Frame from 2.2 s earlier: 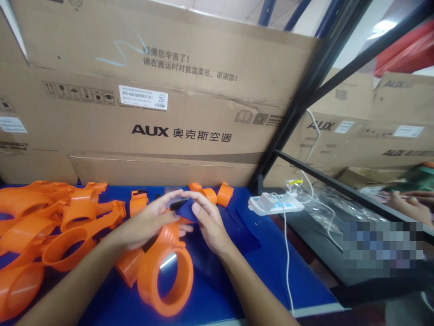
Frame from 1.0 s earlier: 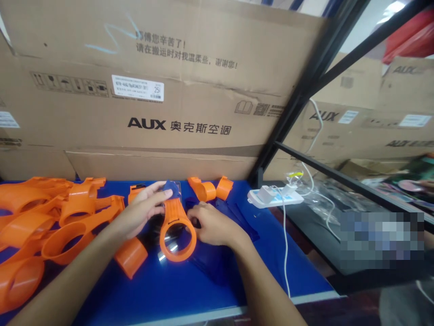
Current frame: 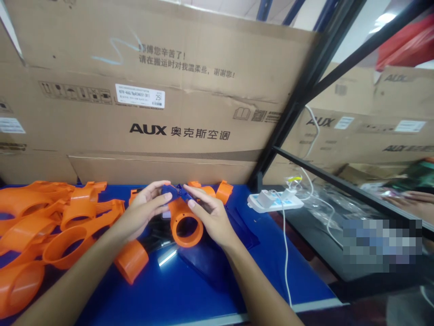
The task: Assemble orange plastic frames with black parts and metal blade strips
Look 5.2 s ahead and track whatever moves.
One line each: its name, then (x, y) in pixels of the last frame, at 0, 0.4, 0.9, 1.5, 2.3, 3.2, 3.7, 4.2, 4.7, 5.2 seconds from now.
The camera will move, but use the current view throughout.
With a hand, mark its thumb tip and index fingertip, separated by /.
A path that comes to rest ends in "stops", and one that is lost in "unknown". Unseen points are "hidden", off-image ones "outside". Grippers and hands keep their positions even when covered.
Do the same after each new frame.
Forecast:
orange plastic frame: (184, 222) (185, 219) (183, 213) (162, 200) (161, 197) (173, 191) (169, 198) (139, 199) (129, 207) (129, 207)
orange frame with black part: (134, 197) (134, 197) (134, 197) (134, 197) (134, 197) (134, 197) (135, 202) (121, 197) stops
small dark blue plastic piece: (172, 192) (170, 191) (169, 194) hidden hidden (176, 181) hidden hidden hidden hidden
dark blue flexible sheet: (191, 201) (190, 200) (189, 201) (186, 212) (182, 209) hidden hidden hidden hidden hidden
black plastic clip: hidden hidden hidden hidden hidden (177, 170) (173, 177) hidden hidden hidden
left hand: (170, 193)/(171, 182) (170, 192)/(169, 181) (169, 196)/(168, 177) (172, 207)/(173, 183) (173, 204)/(171, 186) (179, 211)/(167, 175) (143, 209)/(146, 193) (120, 203)/(123, 184) (100, 203)/(99, 193) (100, 195)/(104, 183)
right hand: (189, 201)/(184, 184) (187, 203)/(183, 189) (186, 206)/(183, 186) (181, 219)/(179, 191) (183, 216)/(182, 190) (184, 198)/(187, 180) (180, 191)/(178, 184) (147, 185)/(147, 190) (143, 193)/(146, 193) (164, 188)/(160, 188)

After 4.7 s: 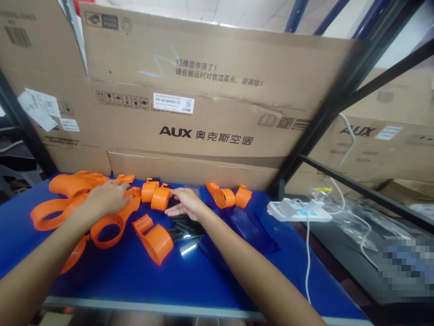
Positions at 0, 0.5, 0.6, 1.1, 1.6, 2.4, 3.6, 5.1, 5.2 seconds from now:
orange plastic frame: hidden (132, 187) (134, 181) (200, 195) (188, 209) (179, 200) hidden (193, 233) (195, 231)
left hand: (132, 194)/(131, 186) (134, 187)/(137, 177) (141, 179)/(143, 172) (208, 200)/(210, 185) (195, 192)/(196, 182) (180, 181)/(179, 177) unknown
right hand: (169, 189)/(171, 189) (190, 186)/(187, 186) (197, 184)/(192, 186) (221, 179)/(215, 174) (211, 190)/(207, 186) (188, 239)/(190, 242) (213, 202)/(210, 198) (215, 202)/(212, 193) (219, 199)/(217, 189)

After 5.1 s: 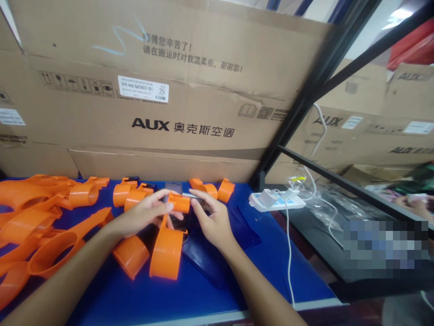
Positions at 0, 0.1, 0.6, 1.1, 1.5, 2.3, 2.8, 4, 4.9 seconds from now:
orange plastic frame: (169, 238) (171, 235) (173, 230) (166, 219) (165, 218) (166, 220) (165, 220) (172, 233) (166, 232)
metal blade strip: (189, 195) (190, 192) (178, 187) (171, 181) (169, 181) (172, 183) (172, 182) (178, 188) (170, 187)
black plastic clip: hidden hidden hidden hidden hidden hidden (187, 218) (179, 194) (173, 194)
left hand: (174, 203)/(179, 195) (173, 201)/(177, 192) (171, 197)/(172, 185) (167, 189)/(172, 184) (165, 188)/(166, 183) (167, 189)/(170, 184) (166, 189)/(169, 188) (174, 201)/(177, 190) (171, 191)/(173, 193)
right hand: (194, 200)/(191, 191) (198, 197)/(196, 186) (190, 204)/(191, 184) (196, 201)/(191, 190) (197, 216)/(200, 212) (185, 221)/(183, 217) (184, 219)/(184, 217) (189, 196)/(189, 191) (193, 201)/(189, 203)

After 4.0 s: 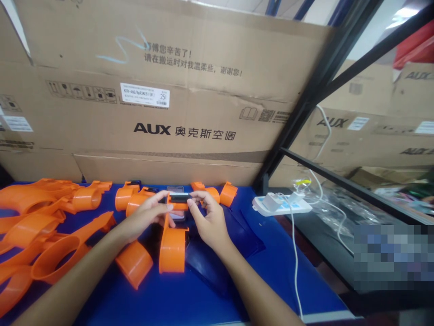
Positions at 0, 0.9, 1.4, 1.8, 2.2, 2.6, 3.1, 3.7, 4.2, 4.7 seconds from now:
orange plastic frame: (173, 238) (166, 238) (164, 238) (163, 237) (170, 240) (166, 248) (165, 249) (160, 266) (173, 250) (170, 245)
small dark blue plastic piece: hidden hidden hidden hidden (192, 206) (184, 204) (182, 207) (186, 208) (188, 210) (184, 203)
black plastic clip: (180, 198) (174, 198) (173, 197) (172, 196) (169, 197) (170, 203) (169, 202) (170, 205) hidden hidden
left hand: (175, 206)/(178, 195) (172, 196)/(174, 198) (171, 194)/(173, 197) (169, 192)/(170, 198) (172, 197)/(175, 198) (176, 209)/(179, 200) (175, 208)/(180, 198) (175, 211)/(181, 194) (182, 215)/(187, 195) (185, 209)/(187, 194)
right hand: (190, 200)/(190, 195) (194, 205)/(190, 207) (193, 235)/(191, 228) (193, 218)/(193, 221) (192, 203)/(191, 207) (188, 209)/(186, 205) (184, 216)/(179, 200) (188, 209)/(186, 189) (194, 207)/(197, 196) (187, 207)/(193, 196)

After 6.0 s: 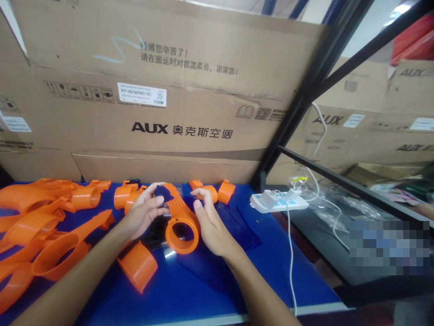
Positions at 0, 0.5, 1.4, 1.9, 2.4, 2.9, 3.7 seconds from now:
orange plastic frame: (179, 222) (184, 219) (165, 203) (163, 201) (180, 205) (166, 198) (139, 196)
small dark blue plastic piece: (162, 193) (171, 198) hidden hidden (197, 183) (175, 182) hidden
dark blue flexible sheet: (197, 210) (192, 206) (187, 214) (184, 213) (199, 209) hidden hidden
black plastic clip: hidden hidden hidden hidden (192, 170) (176, 174) hidden
left hand: (165, 196)/(166, 187) (172, 204)/(169, 187) (175, 212)/(173, 191) (173, 208)/(170, 194) (185, 226)/(188, 192) unknown
right hand: (199, 200)/(192, 196) (185, 210)/(187, 187) (179, 222)/(180, 196) (178, 222)/(179, 195) (204, 194)/(192, 186) (171, 219)/(175, 191) (143, 195)/(147, 185)

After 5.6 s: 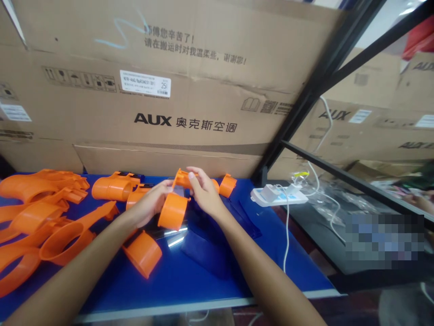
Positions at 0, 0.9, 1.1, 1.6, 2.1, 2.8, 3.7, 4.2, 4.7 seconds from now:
orange plastic frame: (175, 203) (169, 194) (168, 194) (167, 195) (164, 197) (167, 212) (169, 215) (168, 218) (174, 214)
metal blade strip: hidden hidden hidden hidden (186, 197) (197, 183) (197, 184) (196, 186) (189, 178)
left hand: (174, 185)/(182, 180) (163, 178)/(170, 175) (163, 179)/(169, 174) (163, 179)/(171, 176) (160, 182)/(165, 179) (171, 182)/(171, 195) (173, 185)/(174, 200) (173, 187)/(173, 201) (173, 186)/(175, 191)
right hand: (191, 174)/(186, 171) (176, 235)/(175, 242) (177, 233)/(176, 236) (176, 237)/(175, 241) (191, 193)/(191, 195) (198, 185)/(195, 178) (198, 187)/(194, 182) (197, 189)/(192, 184) (199, 185)/(197, 178)

